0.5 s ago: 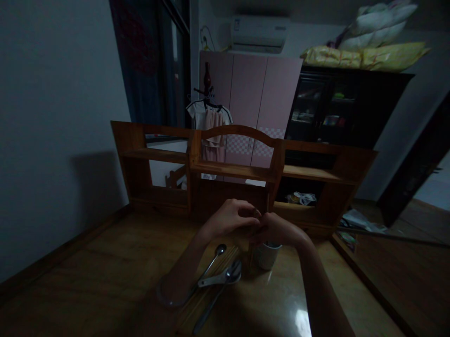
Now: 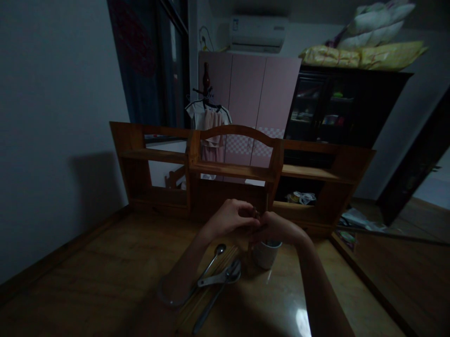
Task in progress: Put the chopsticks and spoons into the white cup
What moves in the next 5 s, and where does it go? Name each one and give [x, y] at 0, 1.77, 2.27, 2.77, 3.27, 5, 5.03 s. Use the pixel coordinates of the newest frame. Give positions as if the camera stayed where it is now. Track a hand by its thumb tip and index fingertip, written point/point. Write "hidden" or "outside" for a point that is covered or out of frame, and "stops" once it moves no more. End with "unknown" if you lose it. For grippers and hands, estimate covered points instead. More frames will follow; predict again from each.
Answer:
pair of wooden chopsticks: [252, 240] [251, 231] [293, 208] [282, 221] [276, 222] [282, 219] [282, 219]
pair of wooden chopsticks: [208, 289] [208, 289] [208, 289] [208, 289] [208, 289] [212, 274] [212, 274]
right hand: [252, 240]/[250, 239] [250, 232]/[251, 233] [305, 201]/[302, 204] [282, 217]/[284, 219] [274, 220]/[274, 223] [344, 187]/[311, 205] [343, 187]/[310, 205]

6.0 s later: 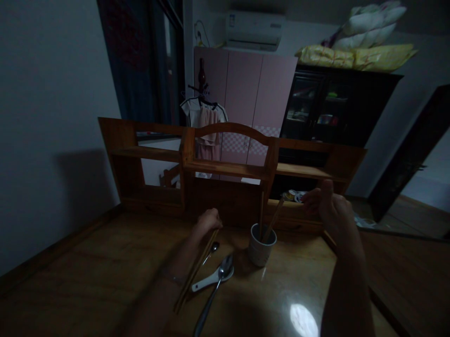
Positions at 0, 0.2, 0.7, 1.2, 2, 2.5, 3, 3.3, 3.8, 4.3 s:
pair of wooden chopsticks: [198, 265] [199, 233] [229, 226] [228, 231] [228, 229] stops
left hand: [218, 223]/[216, 220] [204, 198]/[203, 197] [237, 198]/[238, 197] [238, 206]/[241, 202] [233, 205]/[235, 203] [236, 205]/[240, 193] [236, 208]/[242, 193] [222, 195]/[232, 187] [223, 202]/[234, 189] [223, 205]/[236, 197]
right hand: [324, 184]/[303, 202] [319, 182]/[302, 199] [232, 218]/[233, 214] [229, 221]/[231, 223] [226, 221]/[229, 224] [227, 220]/[230, 224] stops

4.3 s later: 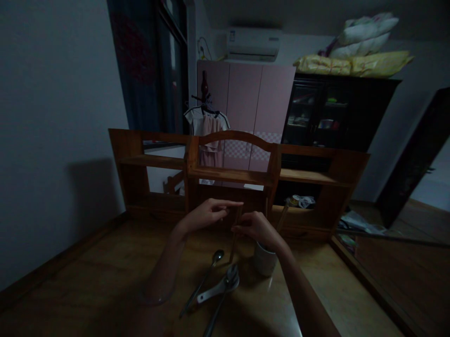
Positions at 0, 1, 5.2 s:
pair of wooden chopsticks: [236, 235] [242, 228] [282, 232]
left hand: [228, 213]/[240, 204] [223, 200]/[232, 185] [231, 264]/[235, 264]
right hand: [233, 229]/[238, 232] [265, 197]/[264, 199] unknown

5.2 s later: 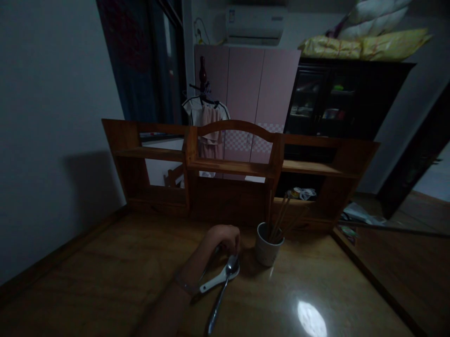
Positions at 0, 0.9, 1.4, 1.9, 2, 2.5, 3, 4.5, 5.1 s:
large metal spoon: [224, 287] [230, 277] [244, 258] [259, 258] [260, 255] [265, 246] [265, 225] [266, 231] hidden
left hand: [232, 255]/[236, 255] [237, 239]/[243, 242] [250, 212]/[255, 214] [257, 211]/[259, 212] [258, 211]/[261, 209] [263, 220]/[267, 203] [268, 222]/[269, 199] [261, 205]/[267, 194] [227, 231]/[224, 227]

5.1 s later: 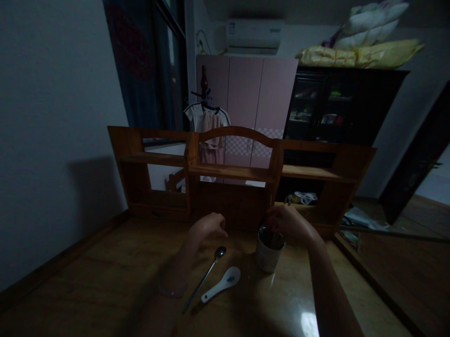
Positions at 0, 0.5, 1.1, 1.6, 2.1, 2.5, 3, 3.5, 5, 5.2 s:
left hand: [228, 236]/[225, 232] [235, 240]/[230, 242] [227, 244]/[224, 241] [237, 227]/[249, 217] [261, 221]/[274, 216] [265, 218]/[279, 217] [265, 231]/[278, 219] [265, 236]/[275, 219] [261, 245]/[268, 211] [262, 246]/[270, 212]
right hand: [276, 220]/[266, 216] [282, 212]/[274, 210] [280, 208]/[276, 209] [262, 217]/[255, 202] [272, 210]/[278, 218] [275, 207]/[286, 218] [275, 209]/[291, 221] [277, 209]/[289, 221] [271, 214]/[270, 221] [272, 213]/[272, 221]

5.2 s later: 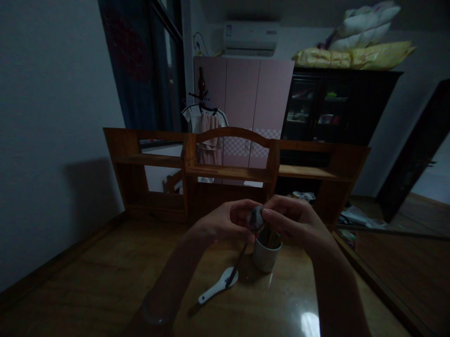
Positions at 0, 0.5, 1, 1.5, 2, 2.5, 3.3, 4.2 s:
long thin metal spoon with round bowl: [243, 251] [247, 248] [269, 229] [275, 224] [268, 226] [263, 231] [262, 239] hidden
left hand: [256, 244]/[264, 211] [256, 243]/[263, 213] [256, 223]/[258, 207] [243, 202]/[245, 202] [240, 201]/[243, 202] [238, 200]/[242, 202] [228, 214]/[231, 218] unknown
right hand: [264, 212]/[265, 220] [262, 213]/[264, 220] [282, 196]/[283, 204] [289, 192]/[290, 200] [276, 198]/[277, 206] [261, 209]/[265, 216] [255, 227]/[262, 233] [268, 213]/[275, 224]

